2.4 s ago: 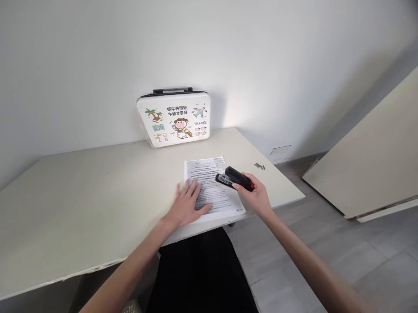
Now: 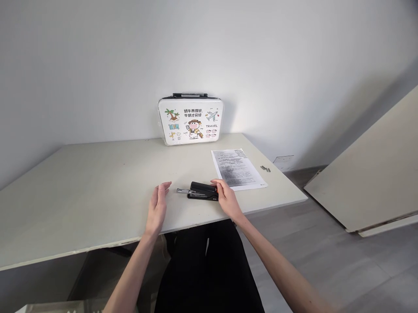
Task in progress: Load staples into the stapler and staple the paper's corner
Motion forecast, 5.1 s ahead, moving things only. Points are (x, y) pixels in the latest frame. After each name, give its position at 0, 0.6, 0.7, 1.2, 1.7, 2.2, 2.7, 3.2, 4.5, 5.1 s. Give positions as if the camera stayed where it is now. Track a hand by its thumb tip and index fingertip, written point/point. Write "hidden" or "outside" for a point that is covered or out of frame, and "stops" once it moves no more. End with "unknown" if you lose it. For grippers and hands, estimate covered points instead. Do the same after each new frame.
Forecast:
black stapler with orange button: (203, 191) (196, 195) (194, 199) (200, 197) (204, 192) (193, 182) (170, 164) (156, 161) (166, 157) (166, 157)
single strip of staples: hidden hidden hidden (180, 200) (171, 199) (161, 198) (155, 204) (154, 204) (268, 172) (268, 173)
left hand: (163, 186)/(172, 185) (171, 186)/(181, 186) (173, 188)/(183, 186) (174, 192)/(180, 186) (178, 194)/(180, 183) (165, 189)/(166, 186) (150, 196)/(151, 192) (145, 197)/(151, 190) (152, 194)/(155, 185) (149, 194)/(151, 186)
right hand: (218, 183)/(211, 183) (208, 199)/(198, 197) (206, 202)/(193, 204) (210, 202)/(197, 204) (219, 196)/(204, 191) (195, 186)/(196, 180) (171, 166)/(174, 163) (160, 167)/(159, 161) (270, 174)/(271, 174) (280, 174)/(277, 172)

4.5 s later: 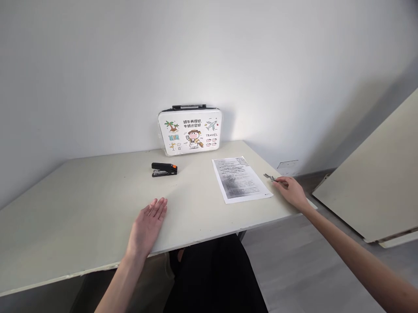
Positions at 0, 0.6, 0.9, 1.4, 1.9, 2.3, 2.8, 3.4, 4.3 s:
bunch of staple strips: (268, 177) (268, 177) (268, 177) (270, 175) (271, 176) (272, 176) (274, 177) (260, 182) (220, 198)
left hand: (152, 208)/(156, 198) (149, 208)/(151, 200) (149, 208)/(151, 200) (151, 208)/(153, 202) (150, 208)/(152, 203) (150, 208)/(152, 202) (150, 208)/(153, 202) (150, 208)/(152, 202) (197, 210)/(205, 209)
right hand: (275, 183)/(277, 182) (286, 183)/(283, 180) (287, 181)/(284, 180) (264, 175)/(272, 174) (264, 178)/(267, 178) (266, 177)/(270, 178) (271, 171)/(275, 173) (266, 179)/(271, 180) (222, 178)/(228, 194)

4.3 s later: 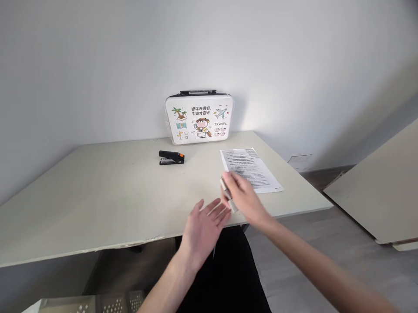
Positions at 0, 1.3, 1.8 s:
bunch of staple strips: (226, 189) (159, 242) (129, 264)
left hand: (201, 200)/(209, 199) (162, 223)/(165, 224) (135, 244)/(131, 250)
right hand: (229, 168)/(234, 185) (196, 211)/(198, 221) (204, 206)/(203, 207)

